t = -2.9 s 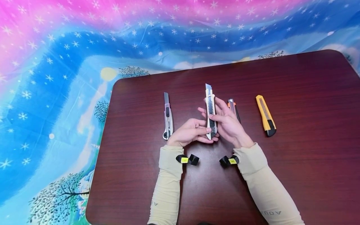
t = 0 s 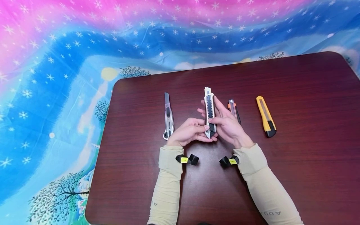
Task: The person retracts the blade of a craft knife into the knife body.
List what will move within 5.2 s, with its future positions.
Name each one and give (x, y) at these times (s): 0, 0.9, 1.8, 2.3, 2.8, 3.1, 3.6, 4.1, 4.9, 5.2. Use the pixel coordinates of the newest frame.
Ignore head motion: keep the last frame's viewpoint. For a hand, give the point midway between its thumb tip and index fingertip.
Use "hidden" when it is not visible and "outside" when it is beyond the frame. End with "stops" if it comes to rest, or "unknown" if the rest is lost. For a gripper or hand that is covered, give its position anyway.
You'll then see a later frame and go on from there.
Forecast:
silver craft knife with black grip: (210, 113) (209, 112) (203, 113) (200, 115) (200, 116) (200, 117) (199, 118) stops
left hand: (215, 128) (213, 128) (207, 125) (202, 119) (201, 119) (201, 119) (201, 119) (199, 118) (168, 97) (156, 92)
right hand: (211, 107) (211, 108) (207, 110) (205, 115) (204, 117) (204, 118) (202, 119) (207, 115) (241, 82) (239, 82)

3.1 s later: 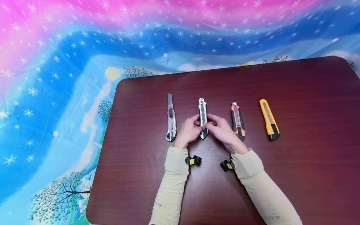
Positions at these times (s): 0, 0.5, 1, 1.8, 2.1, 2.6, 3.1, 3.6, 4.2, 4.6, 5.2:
left hand: (204, 120) (205, 120) (203, 120) (173, 98) (161, 92) (169, 123) (175, 132) (175, 125) (180, 138) stops
right hand: (207, 119) (205, 120) (211, 117) (246, 85) (244, 84) (198, 109) (174, 115) (170, 108) (169, 105) (168, 109) (168, 111)

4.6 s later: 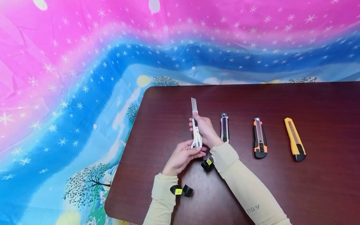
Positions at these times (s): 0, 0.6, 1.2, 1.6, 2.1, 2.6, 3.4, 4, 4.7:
left hand: (204, 146) (203, 146) (202, 145) (201, 145) (201, 145) (201, 143) (201, 141) (201, 138) (200, 138)

